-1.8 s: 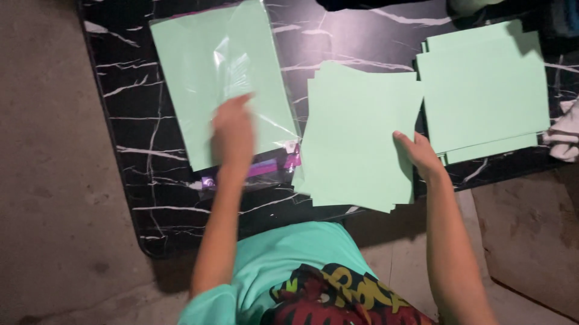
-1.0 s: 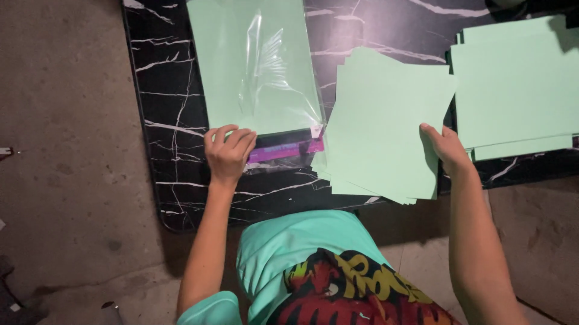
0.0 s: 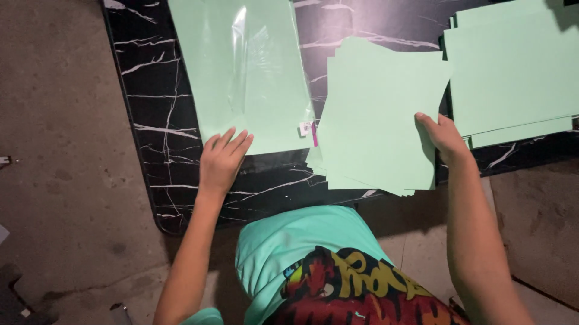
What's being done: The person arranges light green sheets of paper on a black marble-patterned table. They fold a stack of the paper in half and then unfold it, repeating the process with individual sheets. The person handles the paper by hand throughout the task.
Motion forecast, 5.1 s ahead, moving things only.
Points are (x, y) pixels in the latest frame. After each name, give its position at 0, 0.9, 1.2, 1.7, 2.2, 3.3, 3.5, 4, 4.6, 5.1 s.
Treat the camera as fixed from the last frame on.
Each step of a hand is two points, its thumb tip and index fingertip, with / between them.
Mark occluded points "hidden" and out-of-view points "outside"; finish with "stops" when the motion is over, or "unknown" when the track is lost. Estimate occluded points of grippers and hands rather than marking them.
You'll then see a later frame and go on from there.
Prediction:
stack of light green paper: (380, 117) (403, 80) (369, 134) (373, 125) (379, 120) (388, 73) (366, 119) (368, 121) (369, 115) (374, 117)
light green paper sheet: (242, 72) (376, 162) (380, 124) (378, 125) (378, 125) hidden hidden hidden hidden hidden
light green paper sheet: hidden (242, 54) (242, 54) (242, 54) (235, 62) (383, 167) (371, 147) (373, 121) stops
light green paper sheet: hidden hidden hidden hidden hidden (229, 60) (229, 60) (229, 60) (229, 55) (243, 84)
left hand: (244, 156)/(251, 135) (357, 90)/(375, 76) (357, 66)/(366, 63) (233, 115)/(237, 100) (232, 139)/(235, 134) (364, 77)/(371, 77) (344, 71)/(344, 74) (302, 73)/(302, 59) (225, 136)/(229, 120) (231, 162)/(232, 147)
right hand: (418, 114)/(428, 120) (427, 116)/(422, 113) (431, 114)/(421, 118) (408, 128)/(410, 130) (411, 122)/(416, 124) (410, 123)/(404, 120) (429, 114)/(416, 113) (406, 122)/(405, 122) (405, 117)/(409, 119) (408, 118)/(411, 118)

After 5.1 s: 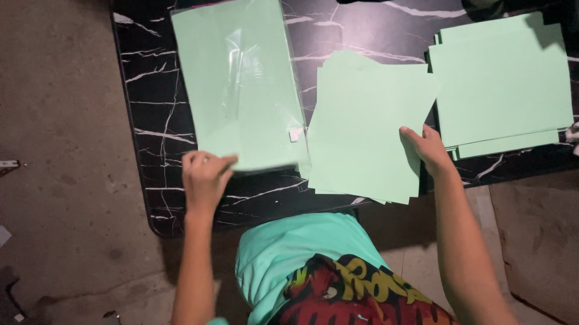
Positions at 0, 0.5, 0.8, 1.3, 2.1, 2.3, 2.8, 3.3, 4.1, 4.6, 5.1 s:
light green paper sheet: (246, 97) (395, 231) (350, 155) (374, 128) (374, 128) (374, 128) hidden hidden hidden hidden hidden
light green paper sheet: hidden (236, 67) (236, 67) (236, 67) (262, 137) (343, 228) (371, 141) (374, 129) stops
light green paper sheet: hidden hidden hidden hidden hidden (240, 66) (240, 66) (240, 66) (240, 73) (247, 73) (364, 225)
left hand: (233, 171)/(235, 157) (375, 224)/(384, 214) (347, 90)/(346, 83) (286, 105)/(283, 86) (252, 201)/(248, 196) (310, 305)/(327, 285) (352, 97)/(352, 84) (243, 112)/(243, 103) (237, 148)/(233, 144) (235, 144)/(231, 137) (322, 282)/(334, 269)
right hand: (402, 128)/(405, 129) (398, 131)/(397, 130) (399, 133)/(394, 132) (404, 125)/(404, 126) (407, 125)/(414, 125) (407, 127)/(411, 126) (420, 118)/(402, 127) (405, 128)/(409, 129) (408, 125)/(414, 128) stops

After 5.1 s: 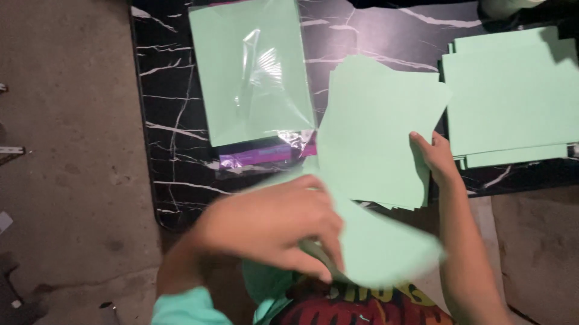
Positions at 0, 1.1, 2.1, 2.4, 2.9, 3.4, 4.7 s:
stack of light green paper: (380, 132) (359, 138) (366, 135) (368, 134) (362, 138) (360, 138) (371, 113)
light green paper sheet: (366, 235) (355, 140) (355, 140) (355, 140) hidden hidden hidden
light green paper sheet: (252, 70) (252, 70) (235, 109) (276, 213) (353, 165) (360, 143) (360, 143)
light green paper sheet: hidden hidden hidden (232, 86) (232, 86) (232, 86) (356, 189)
left hand: (322, 290)/(335, 277) (267, 119)/(264, 106) (230, 170)/(229, 166) (262, 286)/(258, 279) (346, 98)/(348, 89) (288, 110)/(295, 86) (352, 150)/(347, 138)
right hand: (412, 133)/(413, 134) (403, 133)/(402, 137) (407, 136)/(408, 142) (408, 138)/(406, 138) (425, 131)/(407, 133) (396, 141)/(398, 140) (398, 142)/(397, 137)

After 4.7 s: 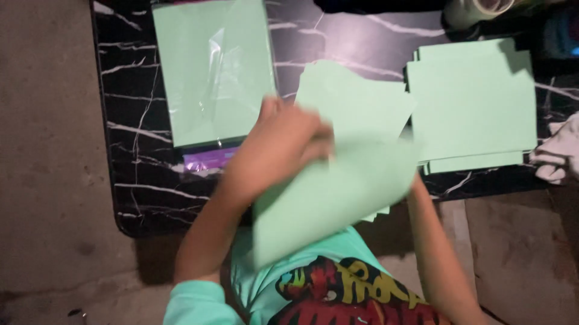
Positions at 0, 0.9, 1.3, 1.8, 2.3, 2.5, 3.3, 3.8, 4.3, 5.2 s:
stack of light green paper: (353, 117) (344, 137) (355, 142) (356, 142) (358, 134) (354, 116) (346, 141) (349, 141) stops
light green paper sheet: (333, 194) (323, 145) (323, 145) (323, 145) (323, 145) (323, 145) hidden hidden hidden hidden
light green paper sheet: (215, 72) (215, 72) (223, 81) (225, 99) (252, 253) (344, 232) (332, 143) stops
light green paper sheet: hidden hidden hidden hidden (195, 92) (195, 92) (195, 92) (209, 86) (207, 87) (213, 86)
left hand: (331, 156)/(327, 143) (221, 158)/(213, 139) (227, 151)/(226, 145) (227, 172)/(223, 169) (220, 312)/(232, 307) (305, 237)/(321, 217) (282, 106)/(287, 88) (226, 153)/(224, 140) (218, 155)/(218, 152) (222, 152)/(221, 150)
right hand: (379, 145)/(378, 140) (382, 142)/(385, 140) (389, 144)/(396, 141) (388, 146)/(396, 144) (386, 145)/(390, 143) (384, 147)/(388, 149) (379, 146)/(385, 146) stops

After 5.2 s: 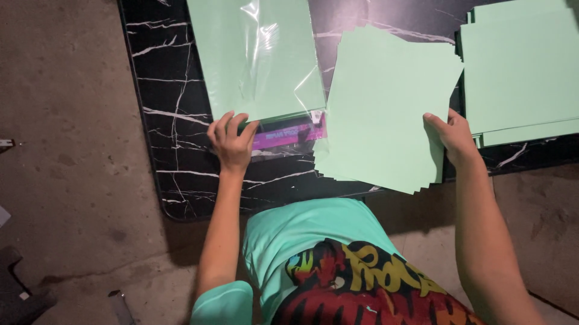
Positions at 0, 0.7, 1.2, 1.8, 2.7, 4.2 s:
stack of light green paper: (387, 108) (388, 107) (390, 107) (385, 87) (378, 106) (501, 89)
light green paper sheet: (258, 50) (257, 59) (259, 105) (483, 178) (416, 106) hidden
left hand: (255, 127)/(255, 125) (247, 129)/(249, 116) (247, 169)/(255, 156) (368, 124)/(353, 100) (353, 58)/(325, 22) (439, 67)/(381, 46)
right hand: (425, 116)/(429, 114) (424, 113)/(427, 110) (422, 112)/(425, 112) (420, 115)/(420, 114) (418, 109)/(417, 103) outside

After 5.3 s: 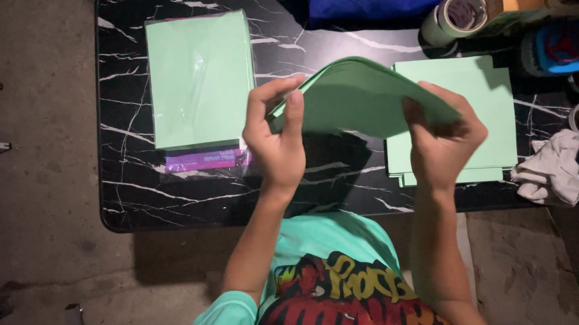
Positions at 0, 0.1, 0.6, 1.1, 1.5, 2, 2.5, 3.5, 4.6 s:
stack of light green paper: (360, 97) (366, 98) (362, 120) (358, 113) (361, 114) (339, 101) (316, 115) (326, 119) (359, 86)
left hand: (298, 95)/(296, 85) (299, 98)/(298, 90) (297, 96)/(286, 80) (282, 83)/(262, 69) (305, 114)/(280, 71) (301, 116)/(294, 109) (293, 127)/(281, 121) (286, 140)/(273, 138) (304, 119)/(301, 113)
right hand: (407, 101)/(419, 93) (409, 108)/(423, 99) (443, 119)/(420, 99) (427, 108)/(425, 101) (397, 117)/(407, 112) (383, 116)/(389, 105) (374, 139)/(372, 131) (369, 138)/(379, 130) (383, 141)/(399, 123)

